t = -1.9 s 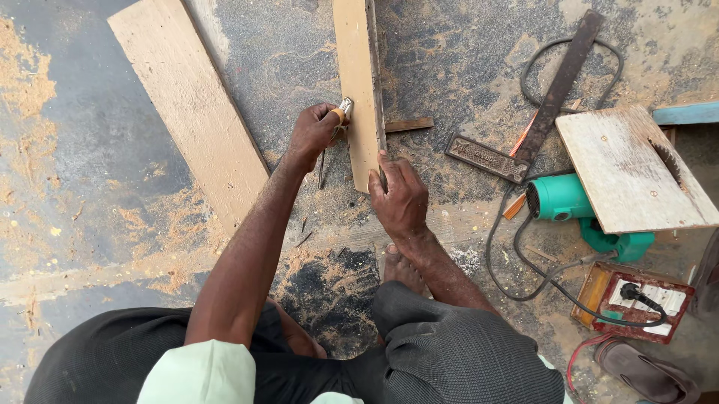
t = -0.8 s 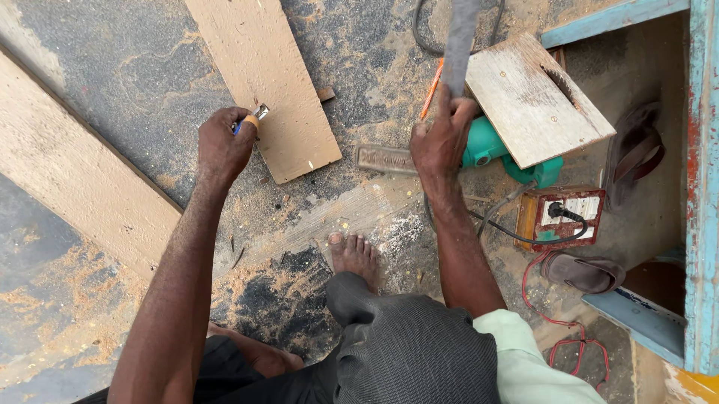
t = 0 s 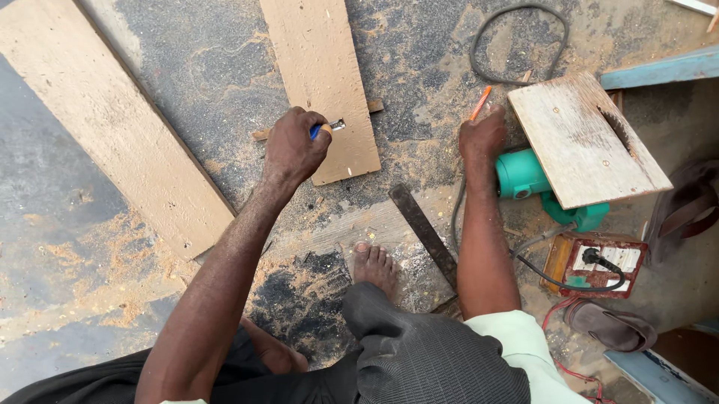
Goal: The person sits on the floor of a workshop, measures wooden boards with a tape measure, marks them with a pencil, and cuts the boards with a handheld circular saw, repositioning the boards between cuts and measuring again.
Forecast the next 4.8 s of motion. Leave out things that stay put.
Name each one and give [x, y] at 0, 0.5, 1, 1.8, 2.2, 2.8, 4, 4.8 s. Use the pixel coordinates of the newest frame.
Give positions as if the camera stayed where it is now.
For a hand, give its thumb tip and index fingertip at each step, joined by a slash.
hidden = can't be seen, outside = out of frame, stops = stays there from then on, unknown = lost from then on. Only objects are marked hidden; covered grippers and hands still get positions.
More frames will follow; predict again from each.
tan painted wooden board: [312, 47] [320, 45] [316, 25] [312, 32] [313, 44] [319, 49] stops
blue tape measure: [317, 132] [288, 151] [291, 155] [292, 141] [292, 137] [297, 137] [300, 138] outside
orange pencil: [480, 104] [408, 145] [391, 133] [394, 144] [385, 146] [393, 137] [384, 131] [408, 104]
left hand: [325, 129]/[324, 126] [289, 150]/[295, 150] [288, 155]/[293, 151] [300, 140]/[301, 136] [298, 137]/[296, 131] [299, 134]/[299, 135] [300, 134]/[300, 134] outside
right hand: [475, 115]/[499, 102] [382, 151]/[385, 146] [375, 134]/[386, 137] [376, 143]/[387, 135] [366, 151]/[378, 142] [375, 134]/[369, 126] [367, 132]/[365, 123] [391, 102]/[389, 93]

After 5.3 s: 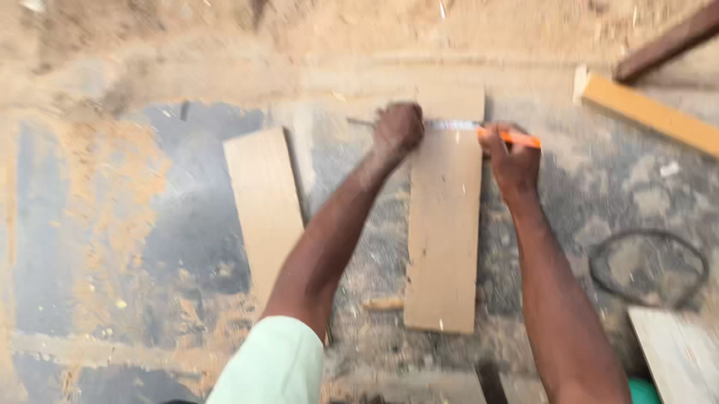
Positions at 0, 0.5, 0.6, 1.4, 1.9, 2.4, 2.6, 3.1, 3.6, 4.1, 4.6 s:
blue tape measure: [413, 123] [419, 122] [416, 125] [414, 126] [415, 126] [414, 125] [387, 201] [333, 252] stops
orange pencil: [510, 137] [514, 141] [515, 141] [502, 133] [503, 133] [548, 150] [554, 281] [562, 323] stops
long yellow-orange wooden strip: [657, 117] [657, 117] [657, 117] [657, 117] [657, 117] [657, 117] [657, 117] outside [592, 143] [449, 221] [479, 230]
left hand: [414, 119]/[414, 127] [421, 120]/[427, 120] [421, 122]/[423, 124] [417, 119]/[422, 121] [419, 119]/[422, 121] [421, 121]/[426, 120] [395, 197]/[396, 183] [339, 253]/[338, 236] [483, 267]/[462, 221] [443, 230]/[422, 222] [451, 223]/[436, 183]
right hand: [485, 132]/[482, 134] [494, 139]/[490, 134] [494, 141]/[490, 136] [478, 129]/[477, 123] [479, 130]/[478, 124] [533, 138]/[520, 152] [533, 274]/[541, 297] [661, 150]/[713, 93] [510, 131]/[538, 81] [426, 331]/[464, 296] [439, 343]/[472, 323]

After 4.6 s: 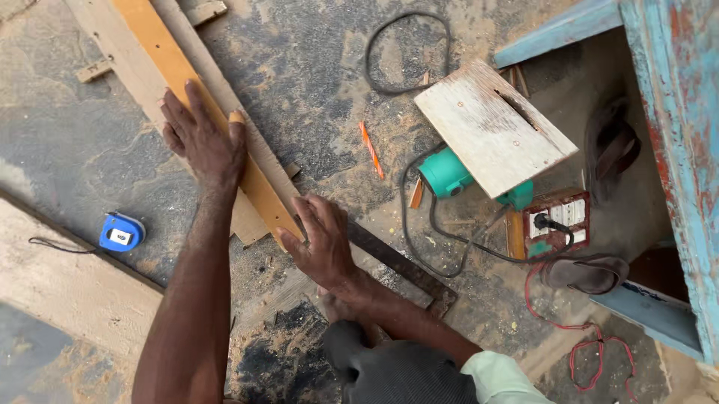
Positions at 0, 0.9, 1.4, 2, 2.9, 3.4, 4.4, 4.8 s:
long yellow-orange wooden strip: [202, 101] [208, 131] stops
green circular saw with plywood base: [485, 148] [451, 177] [439, 169] [405, 194] [405, 205] [401, 205] [401, 202] [406, 199]
left hand: [237, 117]/[185, 83] [411, 234]/[405, 229] [418, 250]/[406, 235] [484, 172]/[479, 122] [492, 186]/[456, 133] [486, 183]/[451, 132] [495, 188]/[456, 130] [496, 185]/[458, 128]
right hand: [283, 233]/[299, 196] [454, 235]/[479, 207] [467, 204]/[453, 189] [461, 220]/[452, 198] [460, 177]/[473, 139] [452, 182]/[468, 143] [453, 193]/[470, 150] [466, 211]/[475, 167]

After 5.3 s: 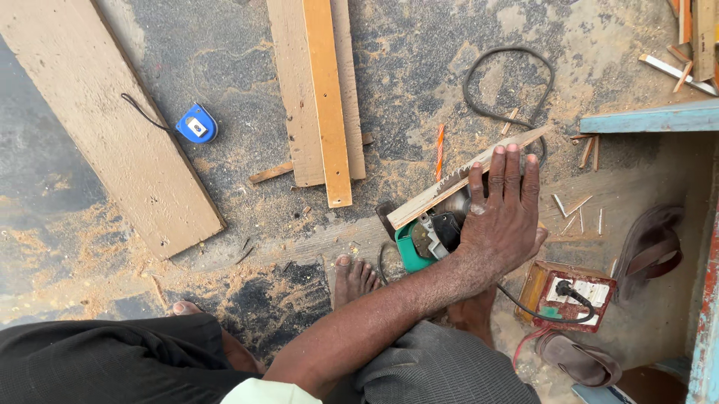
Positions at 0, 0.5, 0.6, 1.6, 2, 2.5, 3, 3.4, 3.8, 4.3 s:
tan painted wooden board: [299, 56] [299, 56] [299, 56] [299, 56] [299, 56] [299, 56] [282, 42] [263, 45] [269, 66] [269, 66]
long yellow-orange wooden strip: [325, 70] [325, 70] [325, 70] [325, 70] [317, 65] [316, 81] [300, 75] [300, 75] [299, 82] [295, 85]
green circular saw with plywood base: [447, 213] [474, 212] [476, 225] [468, 215] [522, 204] [530, 208] stops
thin wooden support stick: [285, 167] [285, 167] [285, 167] [285, 167] [285, 167] [285, 167] [353, 166] [336, 180] [333, 173] [330, 164]
left hand: [539, 231]/[526, 160] [457, 140]/[445, 85] [506, 196]/[499, 146] [528, 219]/[534, 162] [338, 67]/[307, 11] [320, 51]/[285, 14] [258, 54]/[259, 66] [244, 56]/[247, 69] [301, 65]/[267, 23] [237, 83]/[228, 61]
right hand: [479, 253]/[493, 233] [492, 255]/[486, 233] [469, 260]/[467, 241] [476, 262]/[478, 228] [547, 233]/[540, 227] [554, 302]/[541, 307] [355, 166]/[354, 150] [341, 186]/[347, 170] [305, 218]/[336, 179] [325, 201]/[344, 169]

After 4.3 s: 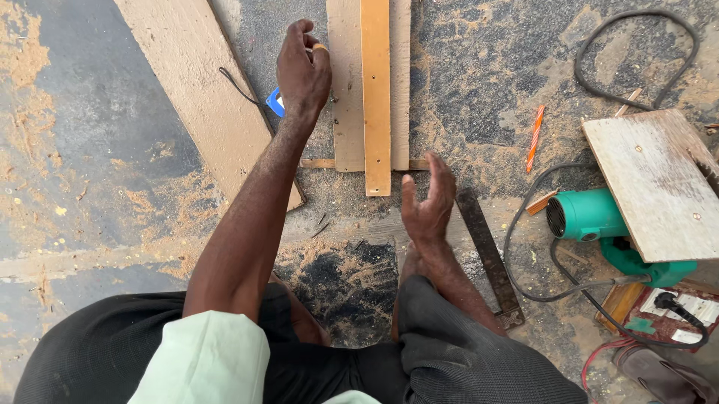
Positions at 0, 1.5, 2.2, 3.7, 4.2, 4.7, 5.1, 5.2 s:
long yellow-orange wooden strip: [376, 56] [374, 58] [372, 67] [363, 70] [362, 68] [363, 67] [363, 79] [368, 80]
left hand: [320, 53]/[312, 30] [392, 39]/outside [392, 29]/outside [386, 58]/[371, 1] [388, 54]/outside [388, 52]/outside [364, 47]/[369, 5] [358, 43]/[371, 2]
right hand: [399, 180]/[422, 148] [353, 189]/[378, 149] [358, 196]/[393, 160] [354, 210]/[380, 177] [352, 210]/[378, 176] [354, 210]/[378, 176] [380, 195]/[392, 182] [381, 194]/[407, 193]

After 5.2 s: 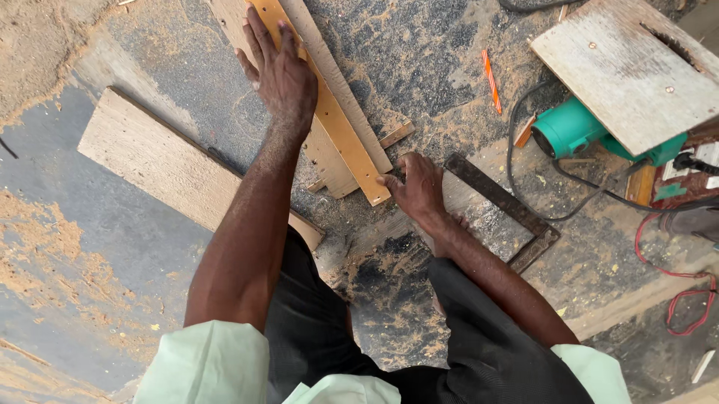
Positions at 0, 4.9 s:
green circular saw with plywood base: [616, 99] [439, 184]
right hand: [377, 179]/[399, 165] [474, 249]/[483, 207]

